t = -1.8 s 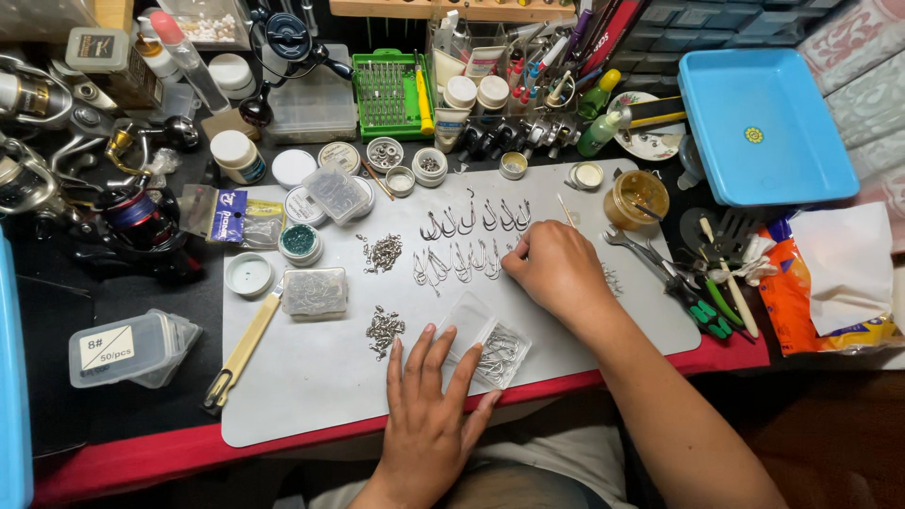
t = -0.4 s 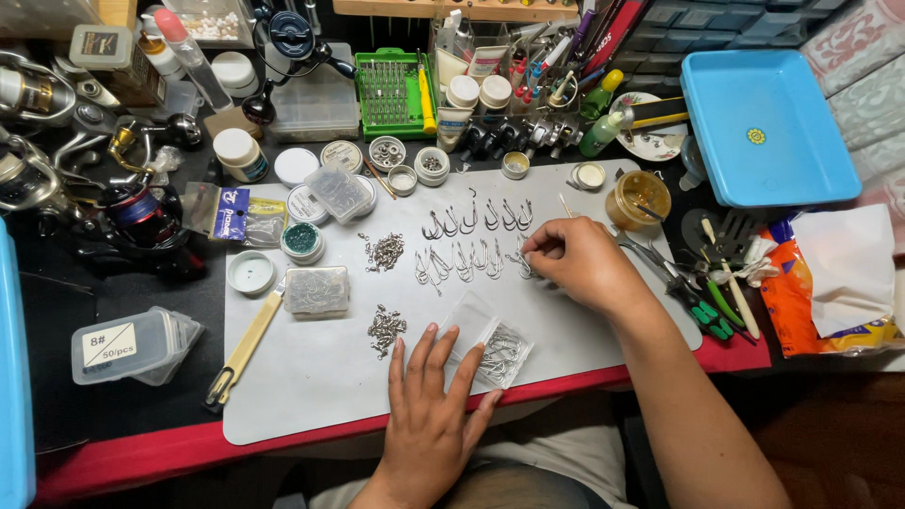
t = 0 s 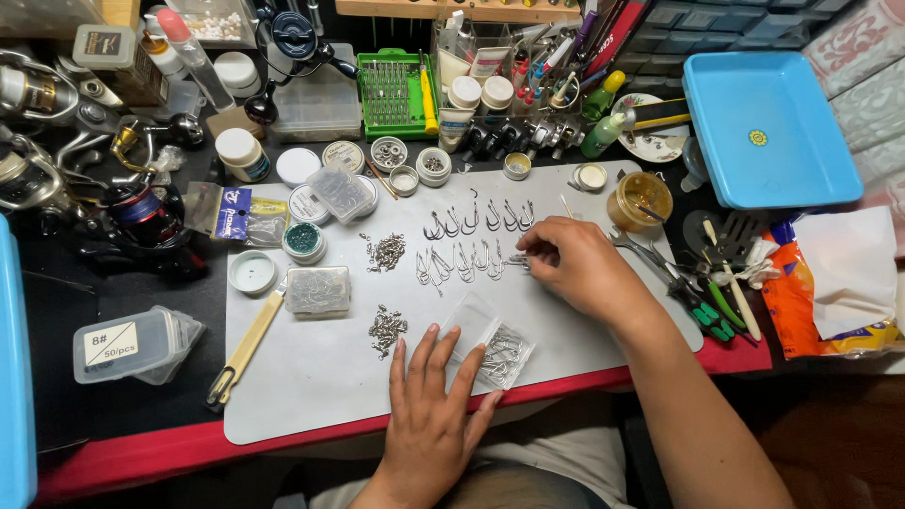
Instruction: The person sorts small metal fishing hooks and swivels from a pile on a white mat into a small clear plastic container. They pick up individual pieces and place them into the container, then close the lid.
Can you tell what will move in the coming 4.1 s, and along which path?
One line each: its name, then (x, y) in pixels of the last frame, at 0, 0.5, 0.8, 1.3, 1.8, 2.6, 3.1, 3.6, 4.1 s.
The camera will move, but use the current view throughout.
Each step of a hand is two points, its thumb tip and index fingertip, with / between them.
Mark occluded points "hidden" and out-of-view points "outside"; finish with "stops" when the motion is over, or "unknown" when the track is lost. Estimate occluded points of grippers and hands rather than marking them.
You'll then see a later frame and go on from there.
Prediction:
right hand: (537, 261)/(521, 252) (544, 262)/(536, 257) (547, 265)/(538, 261) (526, 338)/(521, 332) (524, 290)/(521, 287) (508, 274)/(513, 280) (498, 365)/(505, 360) (496, 277)/(497, 270) (486, 267)/(490, 265)

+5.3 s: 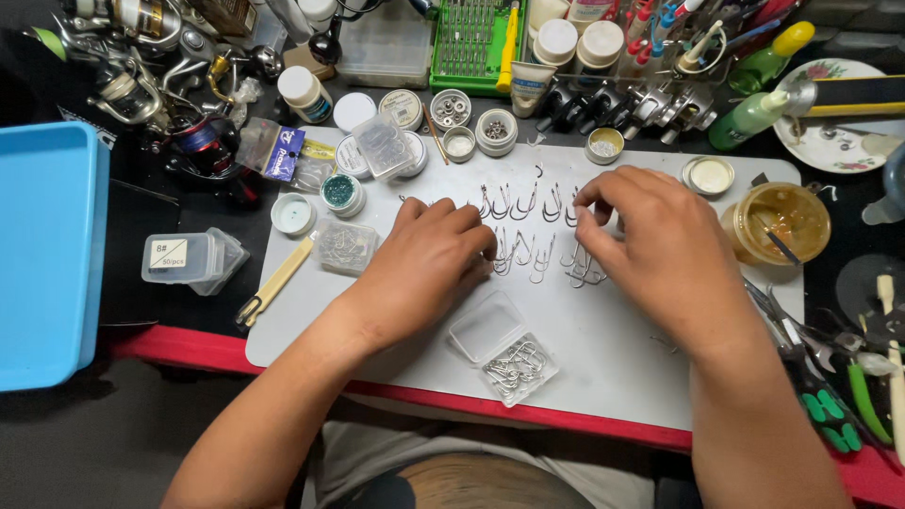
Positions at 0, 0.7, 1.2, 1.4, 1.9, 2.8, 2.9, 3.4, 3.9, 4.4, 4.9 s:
left hand: (489, 269)/(484, 260) (493, 262)/(494, 255) (498, 339)/(492, 340) (517, 367)/(513, 375) (481, 312)/(470, 306) (437, 262)/(432, 265) (438, 261)/(430, 263) (435, 248)/(429, 252) (439, 249)/(433, 255) (438, 246)/(436, 251) (463, 280)/(462, 289)
right hand: (585, 215)/(586, 208) (566, 222)/(568, 228) (570, 223)/(572, 226) (566, 223)/(568, 227) (558, 247)/(550, 241) (516, 304)/(516, 301) (517, 304)/(515, 300) (511, 291)/(520, 288) (505, 279)/(528, 278) (510, 272)/(515, 264) (494, 291)/(491, 296)

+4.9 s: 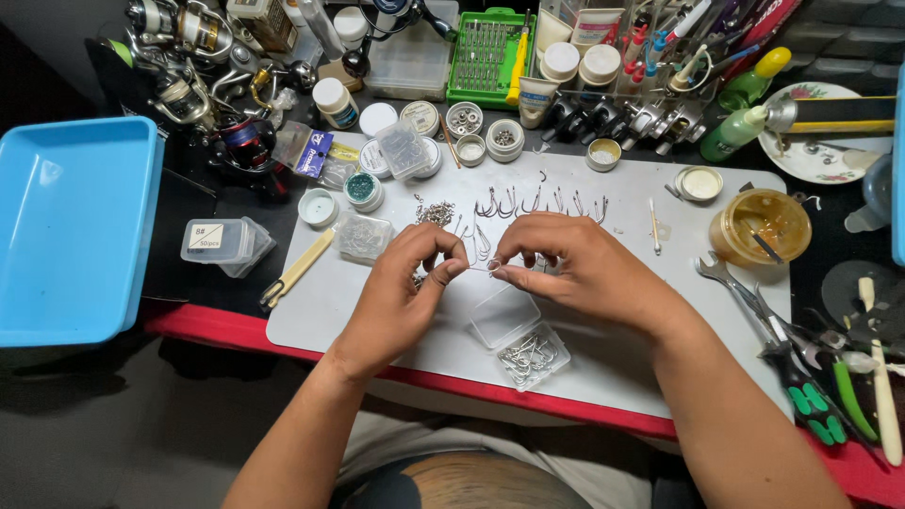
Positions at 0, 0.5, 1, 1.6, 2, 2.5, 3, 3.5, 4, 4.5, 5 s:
small clear hinged hook box: (520, 339) (520, 339) (520, 339) (520, 339) (520, 339) (524, 343) (504, 329) stops
silver fishing hook: (478, 269) (502, 304) hidden hidden hidden hidden hidden hidden hidden hidden hidden
left hand: (468, 256)/(468, 265) (484, 303)/(484, 306) (527, 360)/(520, 352) (505, 296)/(506, 289) (517, 360)/(497, 365) (490, 321)/(491, 289) (460, 248)/(440, 241) (458, 236)/(445, 238) (479, 332)/(475, 327) (450, 254)/(439, 246) (465, 251)/(455, 246)
right hand: (497, 268)/(494, 272) (518, 260)/(518, 259) (530, 252)/(526, 248) (512, 292)/(513, 282) (545, 225)/(536, 218) (544, 219)/(536, 215) (542, 216)/(532, 213) (539, 214)/(532, 211) (544, 210)/(540, 207) (548, 208)/(540, 209) (541, 213)/(536, 210)

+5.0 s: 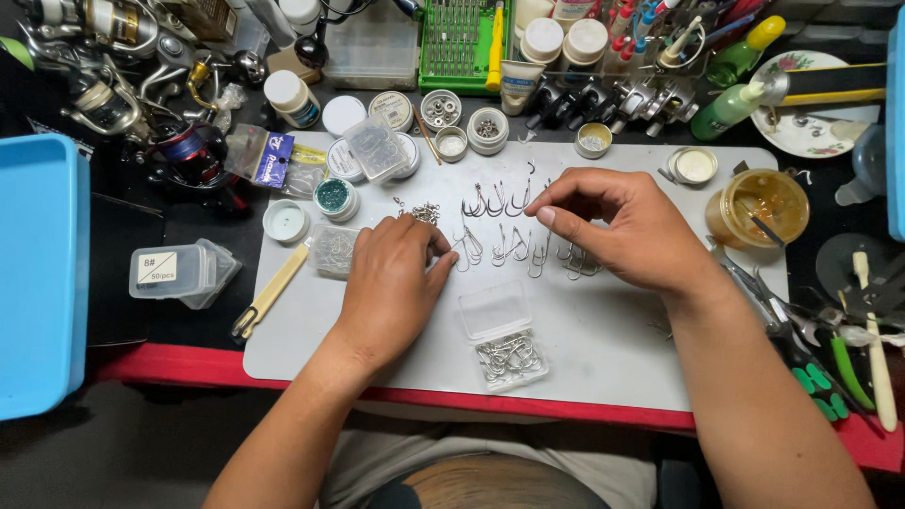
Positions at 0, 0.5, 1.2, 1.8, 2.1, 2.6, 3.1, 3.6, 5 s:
left hand: (454, 258)/(442, 253) (489, 360)/(480, 360) (459, 273)/(443, 262) (466, 263)/(441, 265) (460, 260)/(440, 261) (471, 302)/(459, 301) (475, 292)/(469, 276) (461, 240)/(445, 229) (477, 296)/(471, 282)
right hand: (537, 215)/(532, 212) (543, 215)/(534, 211) (543, 212)/(533, 209) (539, 216)/(530, 213) (538, 217)/(531, 214) (538, 217)/(528, 214) (538, 217)/(531, 215) (539, 217)/(530, 216) (594, 179)/(589, 181)

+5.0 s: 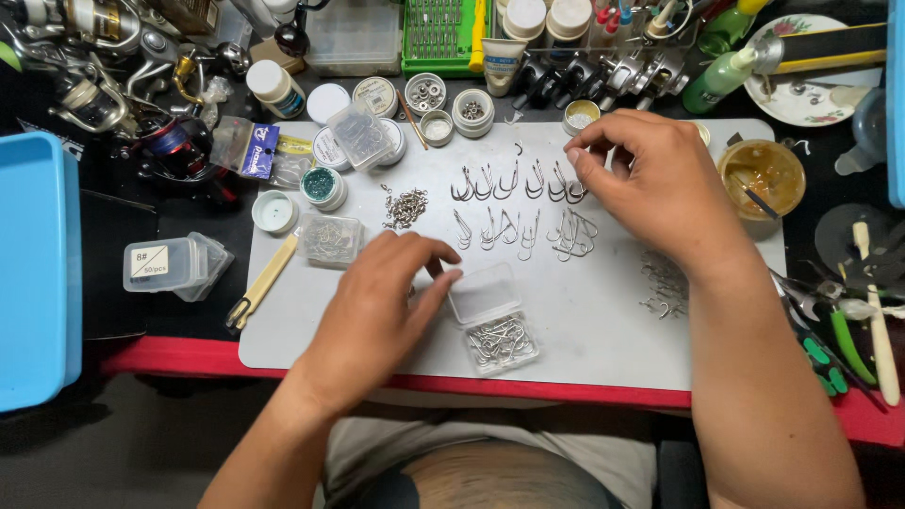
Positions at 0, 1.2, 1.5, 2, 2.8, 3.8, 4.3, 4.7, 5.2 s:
silver fishing hook: hidden (457, 212) (470, 214) (474, 204) (463, 198) (456, 246) (453, 266) (455, 271) (459, 261)
silver fishing hook: hidden hidden hidden (482, 220) (497, 209) hidden hidden hidden hidden
left hand: (458, 277)/(452, 263) (438, 197)/(426, 201) (459, 210)/(444, 207) (458, 199)/(449, 196) (460, 190)/(458, 191) (459, 236)/(458, 233) (448, 252)/(444, 252) (450, 253)/(444, 256) (449, 248)/(435, 248)
right hand: (576, 154)/(571, 156) (576, 167)/(580, 166) (573, 166)/(577, 166) (497, 213)/(485, 195) (488, 226)/(484, 219) (559, 217)/(556, 211) (510, 326)/(523, 326) (506, 333)/(511, 314) (593, 206)/(583, 200)

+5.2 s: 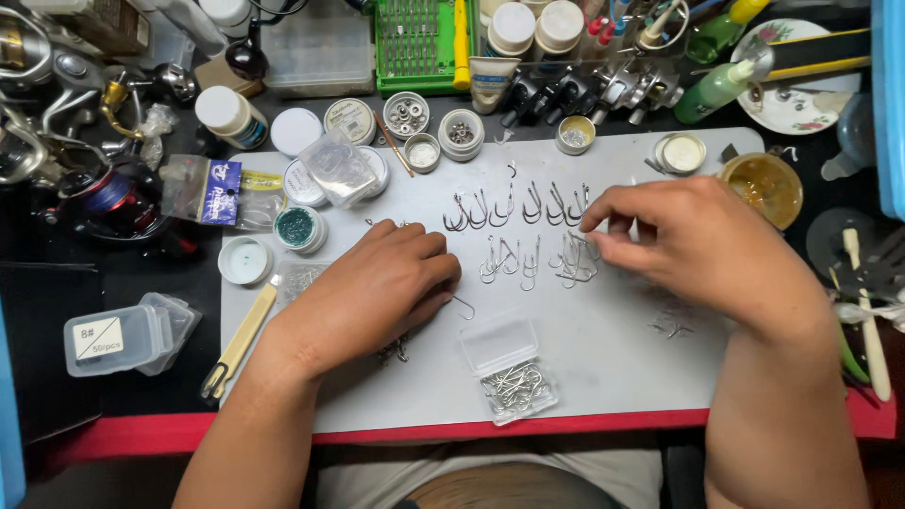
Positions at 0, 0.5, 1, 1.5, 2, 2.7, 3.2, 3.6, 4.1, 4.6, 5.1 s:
silver fishing hook: (465, 307) (464, 287) hidden hidden hidden hidden hidden hidden hidden hidden hidden
silver fishing hook: hidden hidden hidden hidden hidden hidden (585, 268) (610, 247) hidden hidden hidden
left hand: (453, 293)/(437, 294) (439, 286)/(436, 276) (512, 365)/(491, 357) (503, 334)/(488, 304) (497, 334)/(495, 314) (499, 334)/(502, 315) (494, 330)/(499, 313) (497, 333)/(498, 316) (497, 330)/(493, 315) stops
right hand: (605, 240)/(593, 233) (611, 247)/(610, 248) (607, 255)/(608, 253) (623, 258)/(630, 255) (519, 389)/(524, 371) (534, 387)/(521, 368) (603, 272)/(600, 277) (628, 267)/(637, 261) (531, 390)/(525, 377) (593, 290)/(594, 278) (605, 287)/(603, 277)

